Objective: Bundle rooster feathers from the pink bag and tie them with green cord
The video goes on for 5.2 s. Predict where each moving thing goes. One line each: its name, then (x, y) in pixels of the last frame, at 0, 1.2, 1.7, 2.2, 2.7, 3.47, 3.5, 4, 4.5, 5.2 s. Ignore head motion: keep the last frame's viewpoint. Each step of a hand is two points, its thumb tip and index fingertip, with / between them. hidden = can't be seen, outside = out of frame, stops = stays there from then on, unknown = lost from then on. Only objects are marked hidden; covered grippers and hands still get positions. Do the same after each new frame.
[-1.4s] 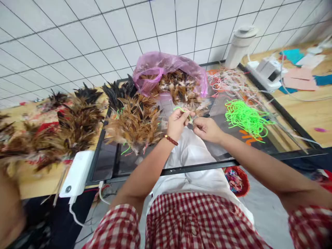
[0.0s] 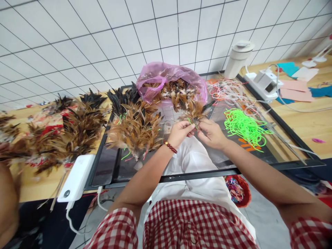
small bunch of brown feathers: hidden hidden hidden (179, 116) (165, 118) (169, 118) (170, 118) (177, 118) (167, 118) (170, 120)
left hand: (200, 124)/(194, 129) (162, 156)/(162, 157) (175, 117)/(175, 112) (180, 116)/(178, 113) (163, 108)/(163, 112) (170, 110)/(168, 114) (171, 111)/(168, 114) (179, 113)/(177, 116) (167, 110)/(165, 115) (172, 112)/(170, 117)
right hand: (197, 131)/(198, 134) (196, 131)/(195, 130) (186, 127)/(181, 127) (179, 117)/(181, 119) (185, 121)/(183, 121) (183, 116)/(183, 118) (183, 115)/(184, 118) (179, 117)/(181, 120) (182, 121)/(182, 123) (182, 120)/(181, 120)

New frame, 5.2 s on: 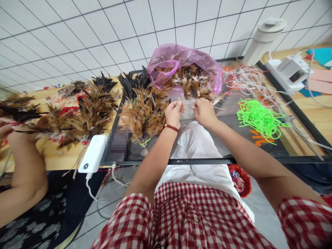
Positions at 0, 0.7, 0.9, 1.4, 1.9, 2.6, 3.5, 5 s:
small bunch of brown feathers: (182, 108) (189, 106) (188, 107) (193, 109) (195, 108) (181, 106) (193, 104) (182, 106)
left hand: (184, 99)/(182, 104) (193, 102)/(190, 105) (190, 102)/(187, 105) (199, 106)/(193, 110) (200, 108)/(196, 111) (184, 100)/(182, 104) (196, 100)/(193, 102) (183, 98)/(182, 103)
right hand: (193, 108)/(191, 110) (192, 106)/(190, 108) (189, 107)/(187, 110) (191, 105)/(191, 108) (195, 105)/(193, 108) (216, 94)/(216, 93) (202, 96)/(203, 100) (196, 109)/(194, 112)

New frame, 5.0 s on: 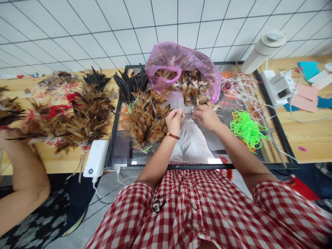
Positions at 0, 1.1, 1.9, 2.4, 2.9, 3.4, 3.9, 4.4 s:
small bunch of brown feathers: (182, 115) (187, 120) (188, 118) (192, 121) (187, 119) (186, 119) (190, 117) (190, 118)
left hand: (183, 108)/(182, 111) (185, 108)/(183, 110) (192, 111)/(188, 115) (198, 116)/(195, 120) (190, 110)/(188, 115) (188, 109)/(187, 115) (191, 112)/(189, 112) (194, 113)/(192, 119)
right hand: (194, 117)/(192, 118) (201, 117)/(200, 118) (190, 117)/(192, 120) (193, 116)/(193, 117) (203, 112)/(201, 113) (195, 113)/(194, 114) (191, 115)/(190, 118) (192, 113)/(187, 113)

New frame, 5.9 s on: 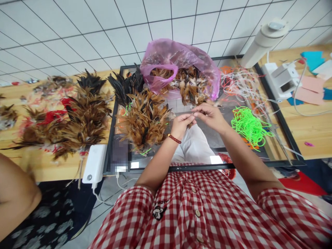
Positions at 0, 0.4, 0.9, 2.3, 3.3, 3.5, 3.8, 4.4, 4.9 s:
small bunch of brown feathers: (192, 119) (186, 116) (189, 117) (190, 118) (187, 118) (188, 118) (191, 118) (191, 118) (195, 119)
left hand: (198, 116)/(194, 120) (188, 110)/(187, 111) (190, 110)/(188, 111) (192, 111)/(189, 112) (187, 108)/(185, 112) (190, 109)/(187, 114) (193, 112)/(190, 113) (194, 112)/(192, 116) (200, 116)/(196, 121)
right hand: (193, 114)/(192, 115) (200, 110)/(200, 110) (190, 114)/(194, 118) (192, 114)/(194, 117) (217, 108)/(213, 110) (210, 106)/(209, 108) (191, 114)/(194, 111) (195, 113)/(195, 110) (196, 115)/(196, 113)

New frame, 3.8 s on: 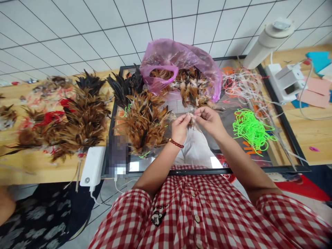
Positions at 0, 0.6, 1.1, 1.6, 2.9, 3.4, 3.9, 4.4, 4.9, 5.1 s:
small bunch of brown feathers: (191, 120) (192, 120) (195, 122) (195, 125) (195, 123) (199, 125) (187, 120) (196, 122) (191, 122) (184, 121)
left hand: (194, 114)/(191, 115) (195, 114)/(193, 118) (201, 119)/(197, 124) (202, 118)/(199, 123) (199, 118)/(197, 118) (203, 121)/(201, 125) (186, 109)/(187, 116) (198, 116)/(196, 118) (192, 112)/(191, 116) (183, 106)/(183, 112)
right hand: (191, 117)/(195, 114) (196, 116)/(196, 112) (196, 118)/(196, 116) (207, 110)/(206, 111) (195, 122)/(200, 118) (195, 116)/(197, 121) (199, 126)/(200, 125) (200, 117)/(200, 121) (196, 121)/(192, 119) (193, 136)/(192, 131)

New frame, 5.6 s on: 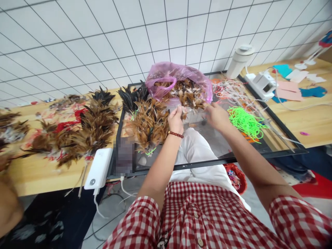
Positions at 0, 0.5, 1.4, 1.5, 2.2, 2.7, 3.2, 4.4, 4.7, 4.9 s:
small bunch of brown feathers: (183, 115) (186, 115) (193, 117) (195, 114) (196, 118) (196, 122) (198, 119) stops
left hand: (182, 104)/(182, 109) (187, 106)/(186, 110) (196, 110)/(195, 115) (198, 112)/(196, 116) (198, 114)/(197, 117) (202, 116)/(199, 121) unknown
right hand: (203, 115)/(201, 114) (191, 113)/(194, 115) (197, 112)/(194, 110) (197, 112)/(195, 111) (197, 113)/(197, 113) (209, 103)/(209, 108) (198, 112)/(198, 115) (198, 117)/(197, 117) (199, 115)/(198, 114) (202, 110)/(199, 109)

